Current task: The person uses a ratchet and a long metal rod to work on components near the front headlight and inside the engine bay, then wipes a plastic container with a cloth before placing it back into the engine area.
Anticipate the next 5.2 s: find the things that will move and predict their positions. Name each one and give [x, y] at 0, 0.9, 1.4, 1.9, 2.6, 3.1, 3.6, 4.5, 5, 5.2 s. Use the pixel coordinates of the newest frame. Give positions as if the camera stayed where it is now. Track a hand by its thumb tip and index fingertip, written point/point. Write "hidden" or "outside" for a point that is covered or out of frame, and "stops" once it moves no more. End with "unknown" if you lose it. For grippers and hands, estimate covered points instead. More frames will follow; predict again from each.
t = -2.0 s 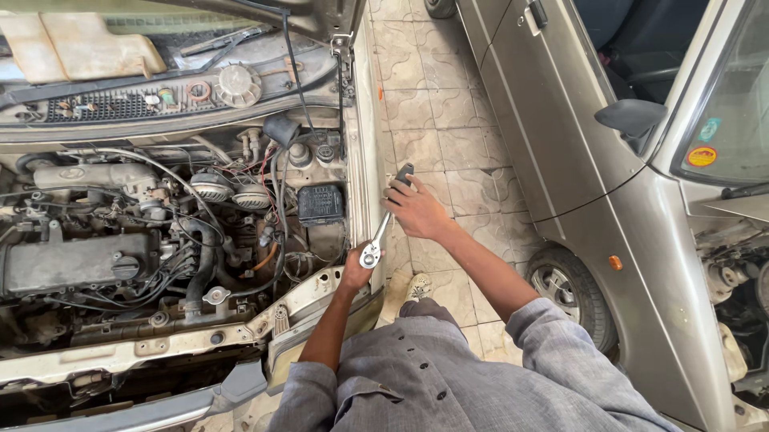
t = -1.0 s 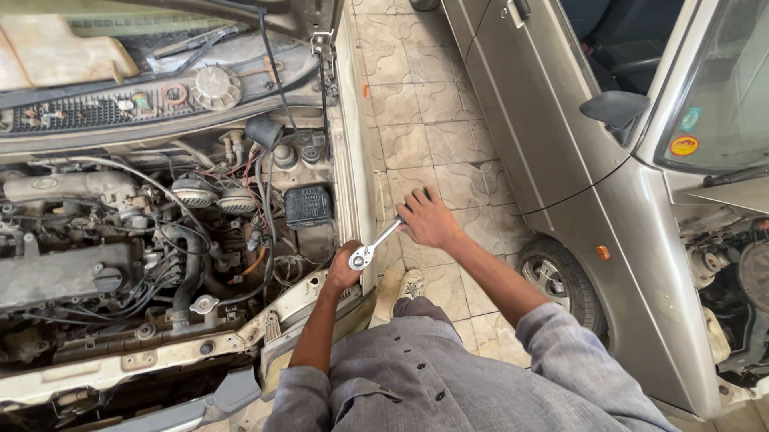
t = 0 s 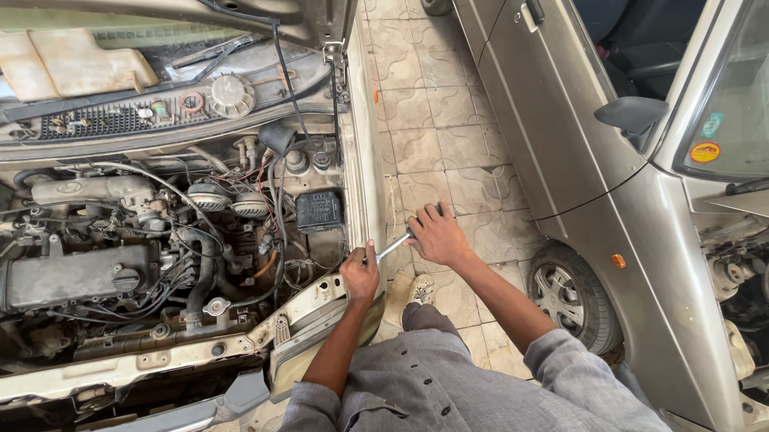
chrome ratchet with dark grip: [399, 242] [400, 267] [408, 275] [411, 293] [414, 293] [415, 302] [434, 297] [441, 307] stops
left hand: [371, 243]/[369, 256] [378, 256]/[370, 265] [384, 264]/[376, 270] [393, 272]/[389, 273] [398, 268]/[387, 274] [360, 241]/[357, 240] [383, 225]/[384, 221] [386, 243]/[386, 238] [366, 358]/[363, 355] [362, 389]/[361, 389]
right hand: [405, 242]/[415, 222] [423, 283]/[438, 275] [433, 288]/[439, 285] [429, 314]/[429, 310] [426, 305]/[433, 299] [438, 312]/[445, 308] [445, 319]/[455, 312] [452, 332]/[461, 326] [462, 325]/[466, 315] [469, 324]/[472, 313]

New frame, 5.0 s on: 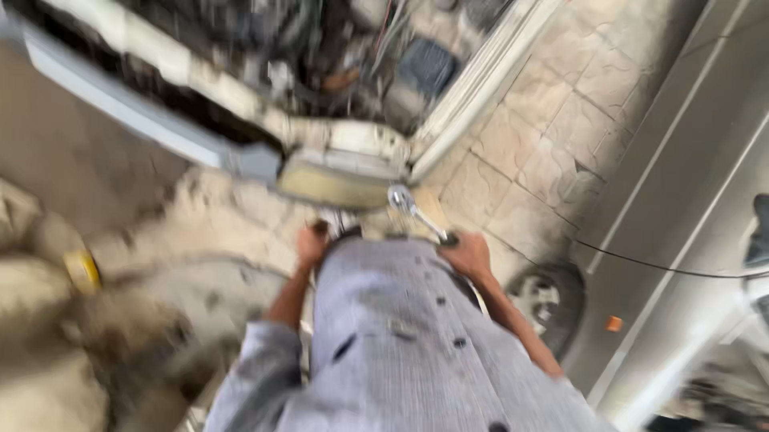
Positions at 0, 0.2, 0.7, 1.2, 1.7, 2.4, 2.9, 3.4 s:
chrome ratchet with dark grip: [427, 221] [430, 222] [421, 245] [429, 234] [434, 225] [323, 232] [344, 219] [358, 185]
left hand: [330, 222]/[329, 218] [312, 244]/[311, 244] [375, 216]/[388, 224] [413, 242]/[413, 234] [404, 240]/[408, 225] [361, 224]/[360, 231] [365, 205]/[373, 211] [396, 176]/[383, 199]
right hand: [438, 245]/[446, 239] [445, 248]/[452, 241] [451, 255]/[453, 250] [450, 247]/[453, 240] [561, 85]/[557, 81] outside outside outside

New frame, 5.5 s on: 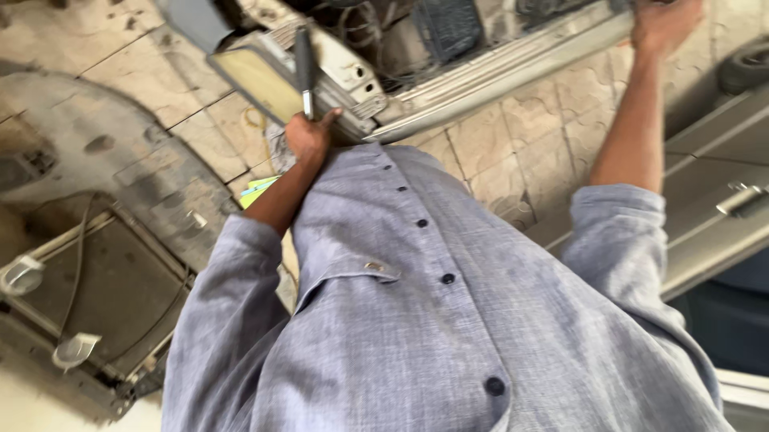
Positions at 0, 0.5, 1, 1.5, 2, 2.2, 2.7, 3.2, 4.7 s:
chrome ratchet with dark grip: [306, 86] [303, 86] [304, 90] [306, 92] [311, 90] [312, 89] [261, 75] [263, 41] [252, 58]
left hand: [340, 112]/[314, 128] [336, 110]/[315, 128] [338, 112]/[315, 130] [338, 114]/[316, 133] [342, 114]/[317, 134] [336, 110]/[319, 131] [277, 81]/[279, 108] [271, 52]/[265, 45] [263, 62]/[254, 52]

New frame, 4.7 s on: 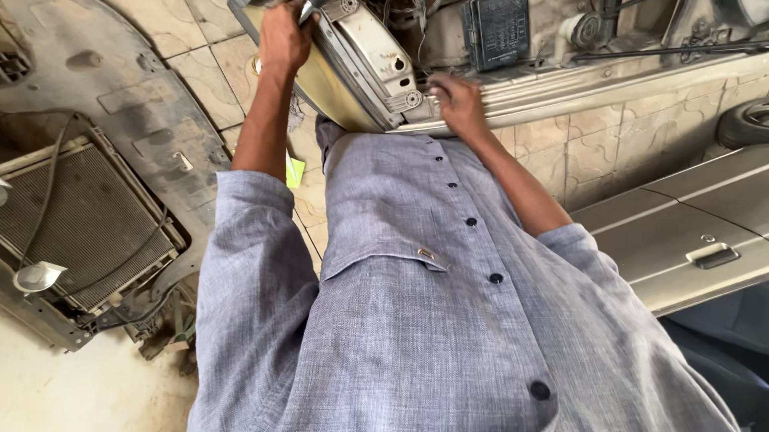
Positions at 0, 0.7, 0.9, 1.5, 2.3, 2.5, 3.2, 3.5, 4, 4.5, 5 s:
left hand: [319, 16]/[310, 2] [320, 12]/[307, 2] [320, 11]/[309, 11] [318, 13]/[305, 14] [319, 15]/[308, 18] [319, 14]/[308, 18] [326, 9]/[315, 5] [331, 6]/[318, 0] [331, 7]/[318, 2] [328, 6]/[315, 2] [334, 4]/outside
right hand: [434, 92]/[429, 82] [424, 109]/[424, 86] [422, 105]/[421, 89] [431, 89]/[427, 81] [428, 97]/[425, 95] [426, 93]/[422, 90] [420, 98]/[435, 96] [433, 100]/[431, 91] [442, 96]/[431, 89] [429, 98]/[433, 84] [433, 97]/[438, 105]

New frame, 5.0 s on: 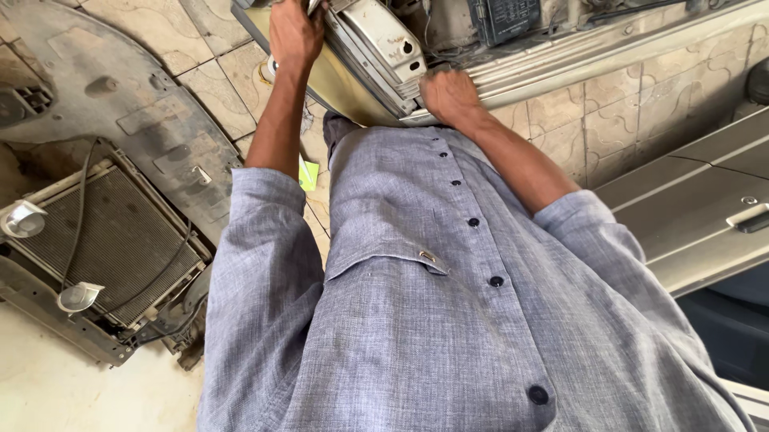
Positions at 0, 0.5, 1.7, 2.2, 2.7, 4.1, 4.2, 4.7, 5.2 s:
left hand: [323, 1]/outside [326, 1]/outside [337, 5]/outside [337, 6]/outside [341, 7]/outside [341, 5]/[329, 3] [340, 5]/[328, 4] [339, 3]/outside [341, 3]/outside
right hand: [432, 85]/[438, 92] [430, 78]/[439, 77] [546, 35]/[541, 49] unknown

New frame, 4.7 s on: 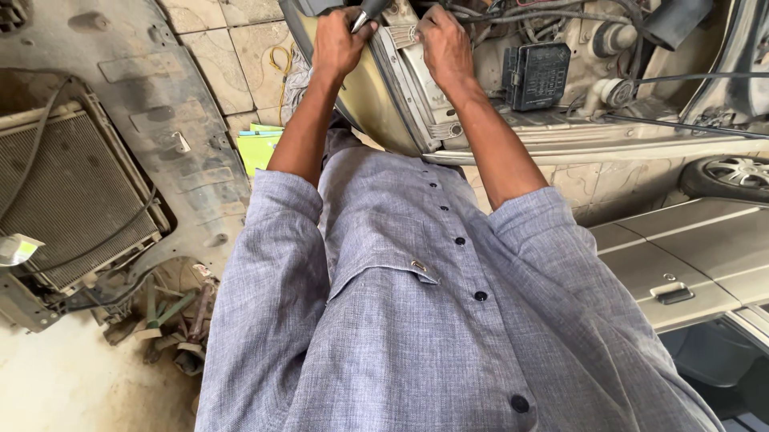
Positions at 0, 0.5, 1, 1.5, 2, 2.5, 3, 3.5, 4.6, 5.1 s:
chrome ratchet with dark grip: [365, 14] [371, 13] [373, 15] [370, 16] [372, 19] [374, 13] [374, 14] [371, 19] [334, 2] [428, 68]
left hand: [375, 23]/[367, 17] [376, 23]/[371, 8] [378, 28]/[372, 13] [380, 27]/[372, 13] [380, 27]/[373, 17] [381, 29]/[371, 20] [380, 30]/[371, 21] [378, 31]/[370, 23] [349, 14]/[338, 5] [433, 86]/[423, 88]
right hand: [424, 34]/[419, 30] [422, 28]/[429, 28] [416, 27]/[432, 27] [423, 37]/[427, 33] [419, 36]/[427, 29] [426, 41]/[425, 30] [426, 36]/[429, 30] [422, 41]/[426, 34] [495, 132]/[493, 137] [452, 135]/[460, 126]

